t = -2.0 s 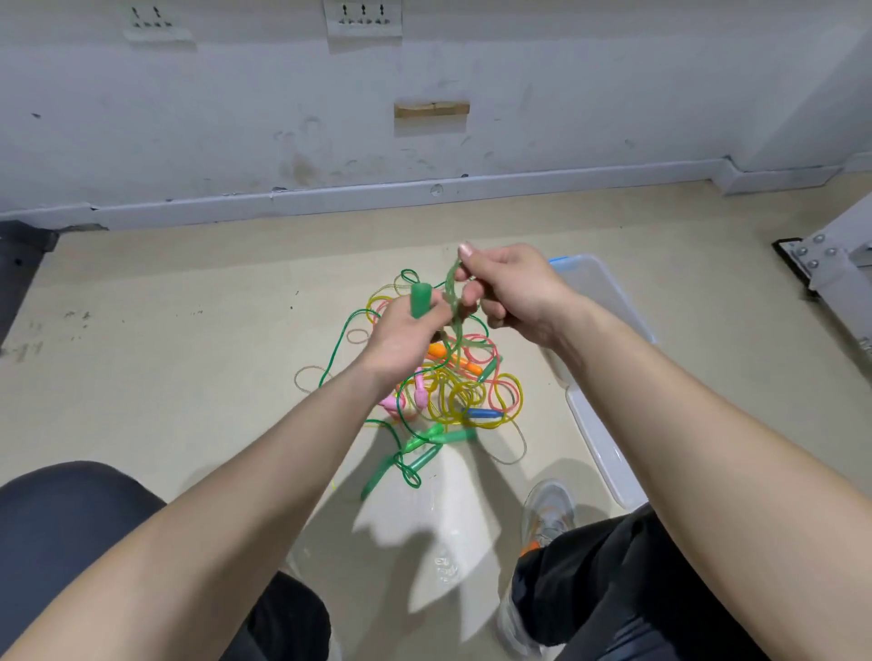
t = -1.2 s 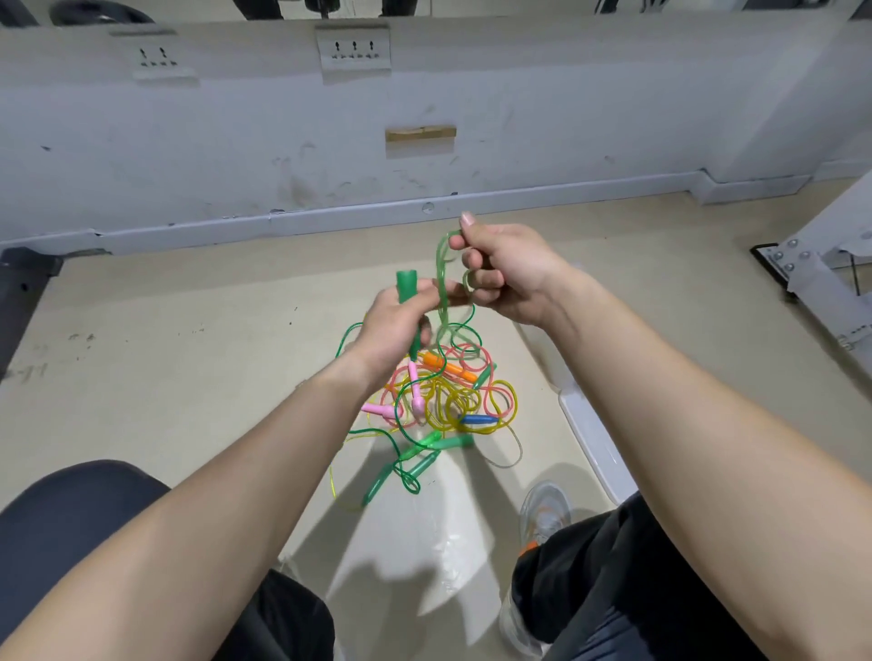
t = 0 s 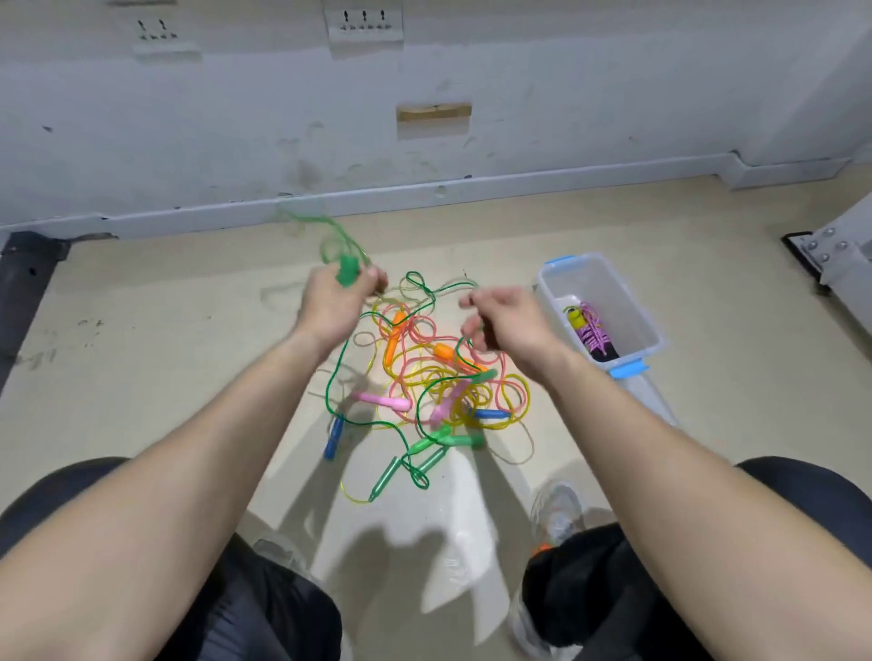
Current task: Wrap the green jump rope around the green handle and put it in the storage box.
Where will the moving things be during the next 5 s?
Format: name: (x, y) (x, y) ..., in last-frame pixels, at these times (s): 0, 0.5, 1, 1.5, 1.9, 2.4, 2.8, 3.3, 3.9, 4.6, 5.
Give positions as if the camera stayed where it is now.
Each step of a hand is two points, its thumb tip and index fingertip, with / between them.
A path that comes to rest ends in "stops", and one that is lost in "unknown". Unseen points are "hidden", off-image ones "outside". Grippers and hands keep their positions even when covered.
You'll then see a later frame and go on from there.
green jump rope with green handles: (347, 266) (451, 306) (425, 273) (417, 272) (371, 299) (431, 313) (439, 355) (425, 380) (399, 404) (382, 406) (395, 427)
left hand: (371, 271)/(384, 282) (464, 311)/(473, 324) (431, 229)/(442, 236) (419, 224)/(426, 228) (388, 298)/(374, 312) (408, 247)/(375, 304) (414, 344)/(445, 307) (422, 349)/(415, 330) (421, 355)/(421, 351) (415, 385)/(426, 372) (414, 401)/(434, 398)
right hand: (476, 294)/(464, 310) (518, 147)/(497, 160) (485, 381)/(472, 367) (404, 369)/(402, 375) (465, 341)/(462, 358) (485, 300)/(463, 306) (447, 333)/(429, 339) (426, 344)/(427, 338) (401, 393)/(436, 359) (416, 351)/(439, 386) (430, 357)/(442, 366)

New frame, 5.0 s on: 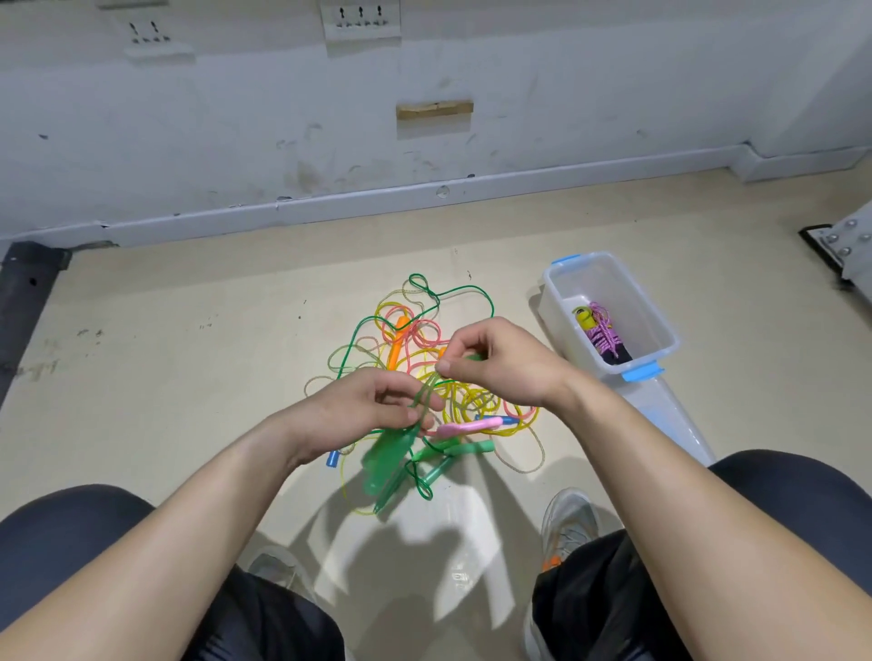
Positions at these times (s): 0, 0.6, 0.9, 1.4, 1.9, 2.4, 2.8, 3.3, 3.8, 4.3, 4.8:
green jump rope with green handles: (395, 443) (415, 449) (392, 396) (389, 386) (408, 386) (409, 364) (421, 365) (416, 390) (426, 401) (429, 408) (424, 429)
left hand: (415, 414)/(437, 410) (442, 404)/(459, 418) (408, 349)/(422, 356) (396, 353)/(401, 342) (400, 352)/(412, 322) (399, 344)/(404, 327) (413, 350)/(397, 327) (407, 357)/(426, 334) (418, 378)/(436, 346) (418, 374)/(438, 348) (432, 400)/(456, 379)
right hand: (431, 367)/(445, 376) (447, 350)/(447, 347) (435, 349)/(440, 357) (415, 384)/(399, 380) (423, 376)/(413, 369) (402, 390)/(409, 398) (405, 400)/(398, 393) (446, 384)/(442, 397) (447, 361)/(441, 374) (450, 353)/(456, 371) (453, 360)/(459, 377)

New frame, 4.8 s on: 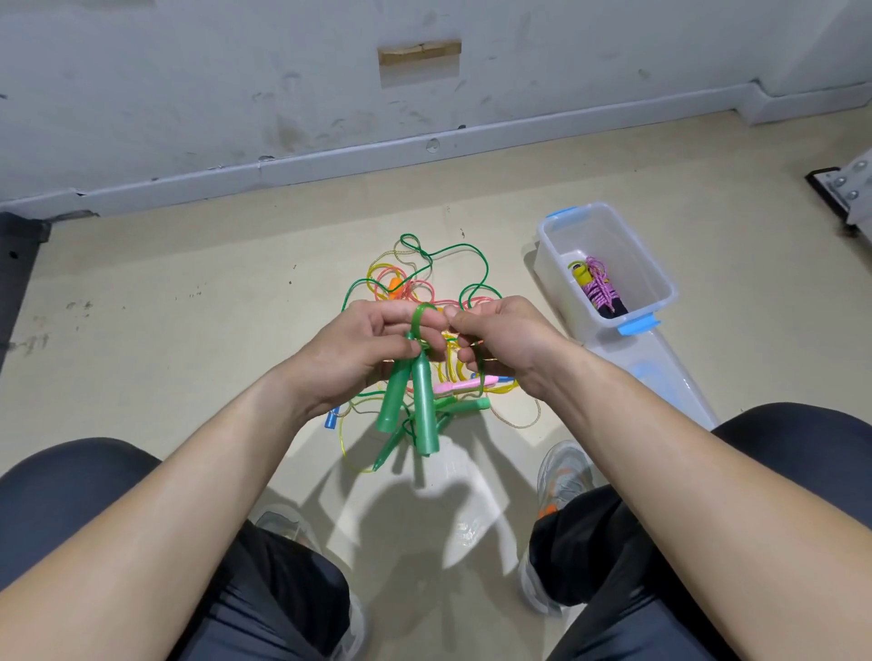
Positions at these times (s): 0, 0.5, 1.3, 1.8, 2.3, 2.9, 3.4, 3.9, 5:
green jump rope with green handles: (413, 382) (384, 399) (364, 415) (394, 407) (407, 401) (407, 389) (409, 380) (416, 381) (407, 383)
left hand: (419, 352)/(443, 330) (405, 375)/(431, 371) (399, 392)/(416, 400) (424, 375)/(438, 377) (421, 363)/(424, 356) (432, 363)/(431, 343) (426, 357)/(426, 330) (432, 356)/(434, 323) (430, 347)/(433, 324)
right hand: (440, 311)/(448, 329) (426, 336)/(433, 354) (411, 367)/(421, 392) (433, 342)/(440, 368) (428, 330)/(441, 352) (442, 324)/(444, 347) (443, 323)/(447, 343) (450, 327)/(445, 335) (446, 336)/(445, 332)

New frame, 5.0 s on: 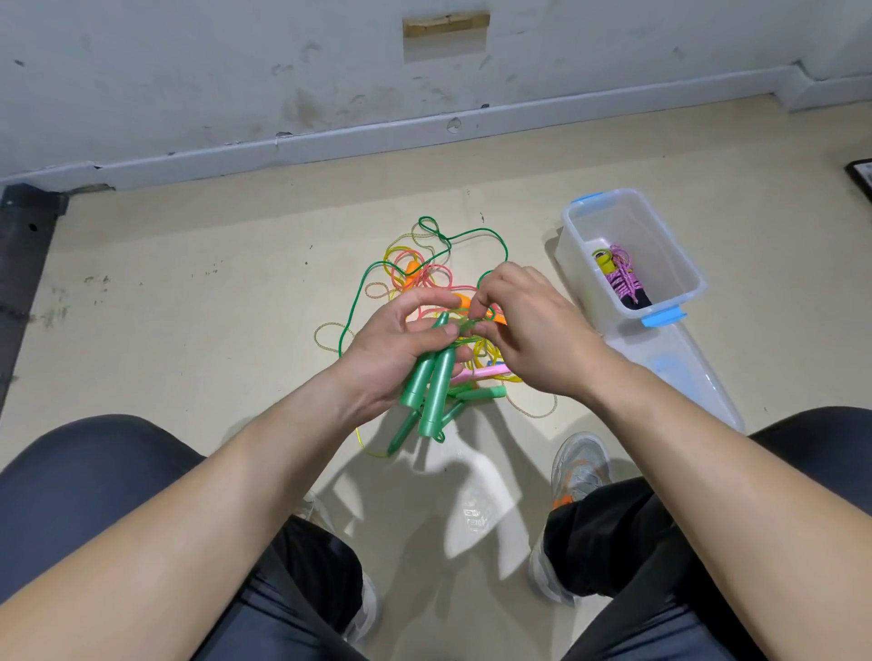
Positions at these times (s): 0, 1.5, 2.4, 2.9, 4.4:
green jump rope with green handles: (433, 368) (438, 360) (405, 333) (383, 326) (389, 292)
left hand: (459, 332)/(463, 308) (463, 345)/(462, 335) (395, 324)/(404, 323) (355, 311)/(363, 306) (367, 288)/(375, 278)
right hand: (475, 322)/(474, 317) (469, 323)/(461, 319) (468, 326)/(466, 358) (491, 344)/(502, 357) (508, 287)/(508, 326)

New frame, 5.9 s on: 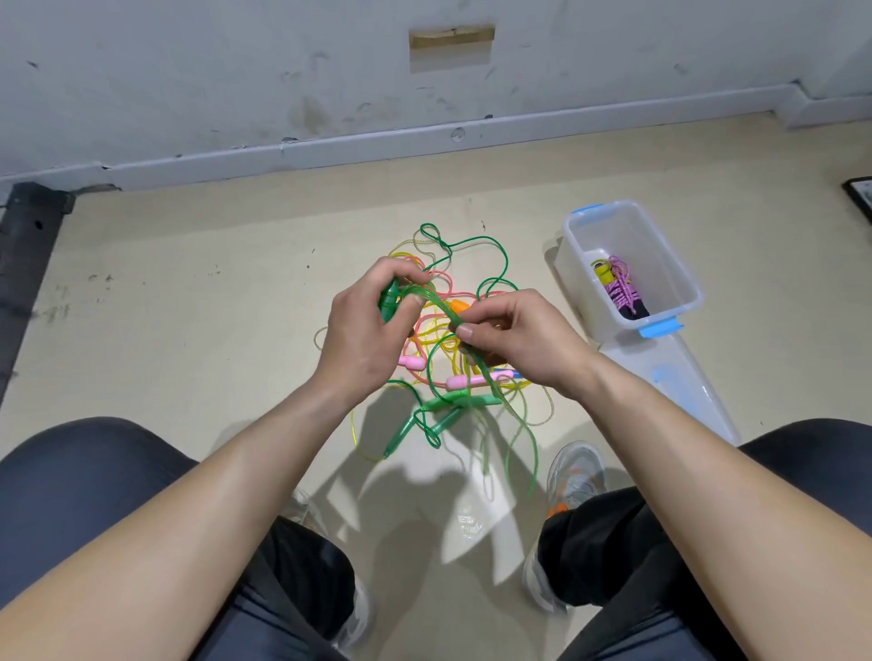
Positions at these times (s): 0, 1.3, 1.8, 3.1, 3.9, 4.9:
green jump rope with green handles: (416, 300) (418, 296) (411, 316) (424, 329) (430, 322) (413, 312)
left hand: (413, 294)/(427, 284) (437, 298)/(429, 260) (435, 291)/(443, 288) (423, 273)/(434, 291) (425, 287)/(451, 293) (418, 276)/(435, 297)
right hand: (456, 333)/(450, 333) (446, 312)/(446, 331) (467, 305)/(442, 316) (421, 334)/(432, 356) (430, 306)/(418, 323) (449, 314)/(438, 337)

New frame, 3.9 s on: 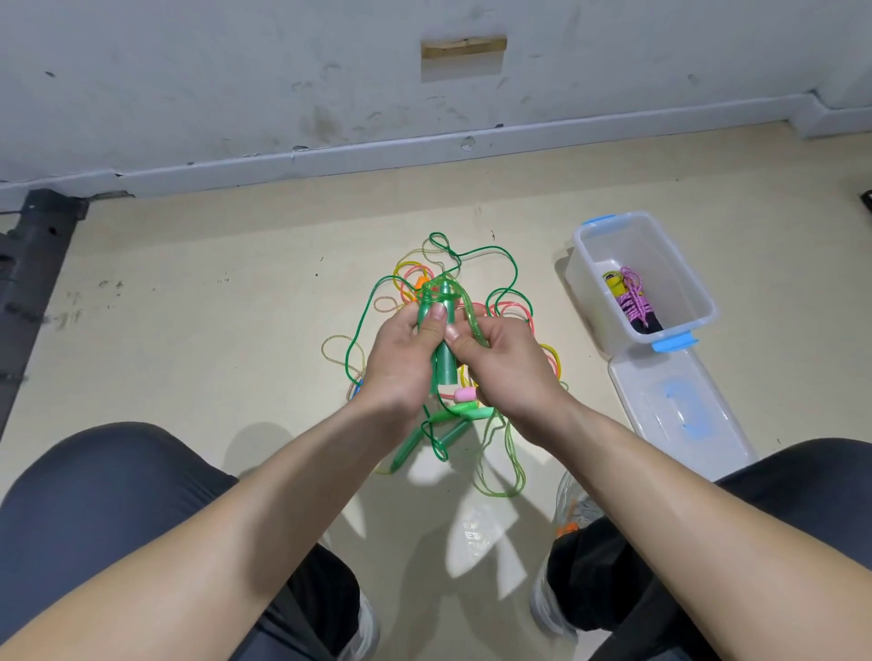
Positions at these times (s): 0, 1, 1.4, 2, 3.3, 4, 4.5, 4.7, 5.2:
green jump rope with green handles: (441, 341) (425, 330) (431, 337) (426, 348) (450, 319) (447, 301) (461, 302) (467, 317) (469, 372)
left hand: (437, 305)/(463, 311) (430, 294)/(447, 315) (432, 313)/(445, 314) (422, 303)/(436, 312) (441, 291)/(453, 294) (434, 293)/(436, 285) (438, 286)/(456, 293) (442, 295)/(466, 303) (458, 354)/(467, 339)
right hand: (443, 326)/(430, 342) (462, 333)/(450, 357) (446, 336)/(449, 366) (433, 349)/(445, 361) (472, 330)/(476, 304) (494, 285)/(499, 320) (464, 341)/(467, 346) (463, 353)/(466, 352) (485, 340)/(491, 357)

